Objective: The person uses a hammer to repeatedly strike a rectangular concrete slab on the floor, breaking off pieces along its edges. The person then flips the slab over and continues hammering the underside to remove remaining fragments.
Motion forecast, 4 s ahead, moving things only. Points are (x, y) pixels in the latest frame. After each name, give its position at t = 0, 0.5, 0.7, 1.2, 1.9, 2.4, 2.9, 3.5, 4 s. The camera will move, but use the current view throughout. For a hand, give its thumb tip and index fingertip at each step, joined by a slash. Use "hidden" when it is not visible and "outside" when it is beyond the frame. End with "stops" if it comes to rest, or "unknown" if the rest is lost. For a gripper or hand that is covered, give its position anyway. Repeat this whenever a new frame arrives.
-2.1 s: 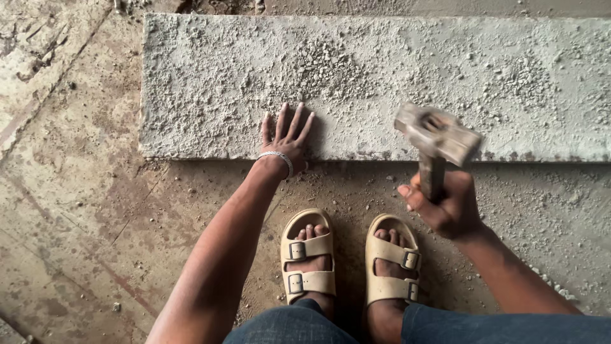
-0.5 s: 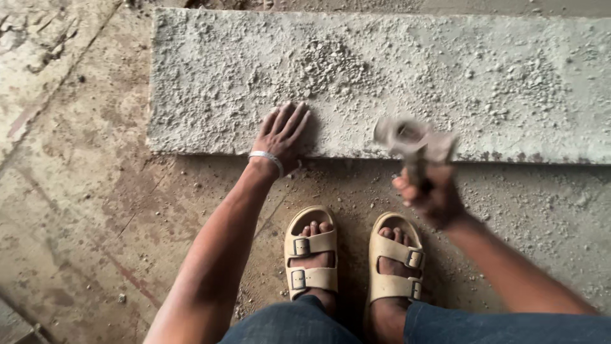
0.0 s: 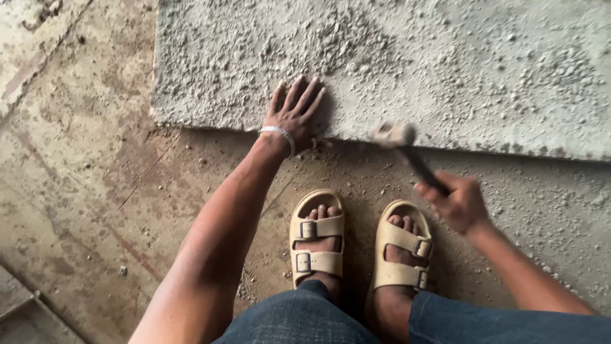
small sledge hammer: (411, 156) (399, 160) (404, 147) (367, 160) (370, 136) (364, 119) (351, 145) (367, 152) (329, 128)
left hand: (320, 149)/(322, 89) (315, 145)/(295, 79) (296, 149)/(294, 81) (234, 120)/(268, 70) (268, 139)/(241, 69) (259, 138)/(240, 72) (252, 133)/(217, 70) (242, 131)/(229, 71) (243, 132)/(195, 72)
right hand: (423, 188)/(422, 192) (401, 193)/(419, 208) (411, 180)/(431, 199) (383, 190)/(399, 195) (366, 170)/(382, 176) (379, 169)/(392, 168) (371, 178)/(399, 184) (371, 180)/(394, 186) (358, 169)/(374, 166)

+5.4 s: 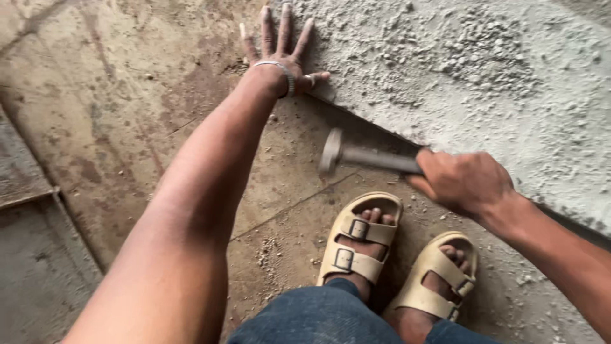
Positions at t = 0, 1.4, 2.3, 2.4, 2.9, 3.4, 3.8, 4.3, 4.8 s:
small sledge hammer: (368, 158) (344, 192) (392, 145) (375, 166) (378, 178) (392, 196) (410, 167) (425, 172) (428, 167)
left hand: (329, 76)/(309, 17) (321, 64)/(307, 19) (325, 69)/(310, 19) (325, 68)/(311, 18) (328, 72)/(310, 18) (331, 77)/(311, 17) (331, 88)/(309, 19) stops
right hand: (409, 183)/(439, 173) (393, 206)/(419, 194) (423, 177)/(451, 175) (414, 191)/(440, 187) (414, 201)/(444, 194) (430, 213)/(461, 207) (438, 195)/(471, 192) (449, 199)/(481, 206) (451, 195)/(480, 202)

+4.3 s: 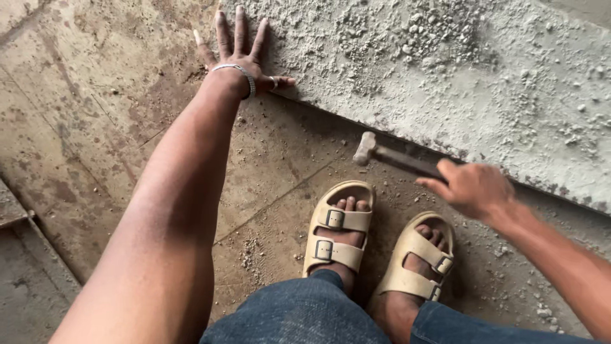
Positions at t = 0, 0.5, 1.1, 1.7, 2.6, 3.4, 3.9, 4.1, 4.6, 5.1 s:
small sledge hammer: (397, 159) (399, 154) (414, 148) (428, 139) (438, 146) (430, 135) (379, 166) (390, 169) (381, 162) (406, 137)
left hand: (293, 86)/(264, 18) (291, 85)/(262, 18) (305, 87)/(257, 15) (309, 84)/(261, 10) (303, 85)/(260, 7) (302, 86)/(256, 11) (293, 79)/(245, 19) (298, 75)/(253, 16) (287, 69)/(256, 25) (286, 70)/(254, 22)
right hand: (422, 183)/(453, 186) (423, 179)/(452, 182) (417, 181)/(437, 196) (493, 160)/(459, 126) (482, 184)/(503, 176) (431, 182)/(446, 196) (405, 195)/(412, 197) (409, 194)/(411, 187) (402, 192)/(408, 192) (400, 168)/(411, 179)

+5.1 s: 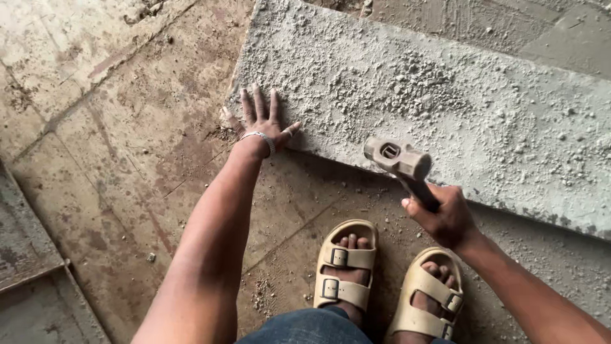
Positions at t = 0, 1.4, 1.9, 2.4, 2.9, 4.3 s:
small sledge hammer: (409, 175) (435, 169) (422, 176) (412, 196) (432, 179) (497, 161)
rectangular concrete slab: (425, 110) (425, 110) (425, 110) (425, 110) (425, 110) (501, 108)
left hand: (299, 124)/(272, 88) (307, 141)/(272, 90) (306, 141)/(271, 92) (306, 144)/(272, 88) (306, 146)/(272, 91) (373, 165)/(390, 107)
right hand: (406, 202)/(418, 213) (421, 198)/(430, 213) (429, 211)/(442, 221) (420, 223)/(428, 219) (417, 204)/(431, 221) (476, 196)/(483, 217)

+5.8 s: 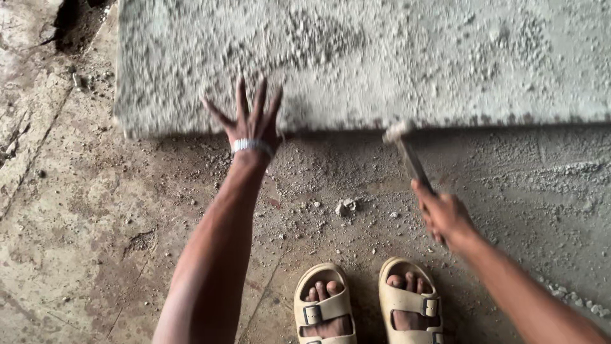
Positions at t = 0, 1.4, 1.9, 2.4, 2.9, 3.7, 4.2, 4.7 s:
small sledge hammer: (409, 160) (385, 139) (353, 142) (338, 144) (341, 138) (337, 182) (347, 178) (350, 166)
rectangular concrete slab: (368, 59) (384, 61) (347, 74) (345, 78) (342, 73) (341, 72) (346, 68) (345, 74)
left hand: (280, 130)/(281, 85) (302, 143)/(303, 90) (250, 135)/(271, 96) (247, 135)/(274, 95) (245, 135)/(277, 109) (243, 130)/(268, 98) (243, 126)/(268, 107) (245, 124)/(266, 94)
right hand: (417, 185)/(426, 212) (398, 173)/(411, 182) (399, 161)/(425, 144) (385, 157)/(410, 146) (374, 159)/(409, 155) (382, 182)/(408, 171) (391, 179)/(419, 171) (385, 169)/(416, 163)

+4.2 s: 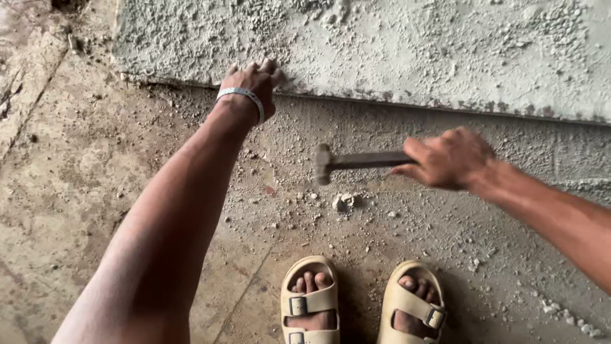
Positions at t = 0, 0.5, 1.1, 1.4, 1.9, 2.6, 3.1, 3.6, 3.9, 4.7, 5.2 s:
small sledge hammer: (357, 161) (361, 147) (385, 115) (358, 177) (367, 161) (367, 136) (409, 89) (383, 122) (450, 76) (382, 124) (410, 86)
rectangular concrete slab: (368, 48) (366, 53) (368, 53) (371, 54) (376, 51) (374, 46) (375, 44) (363, 46) (362, 52) (363, 48) (350, 51)
left hand: (258, 98)/(285, 83) (260, 96)/(285, 69) (267, 95)/(287, 60) (266, 93)/(288, 71) (272, 94)/(278, 64) (267, 95)/(288, 71) (275, 97)/(284, 72) (274, 117)/(291, 82) (278, 118)/(291, 81) (275, 103)/(282, 84) (273, 100)/(273, 90)
right hand: (403, 165)/(432, 160) (397, 153)/(430, 150) (413, 130)/(448, 131) (403, 174)/(434, 163) (414, 163)/(445, 159) (397, 162)/(407, 165) (404, 145)/(406, 166) (372, 160)/(381, 172) (391, 141)/(387, 146) (382, 165)/(382, 156) (398, 146)/(409, 146)

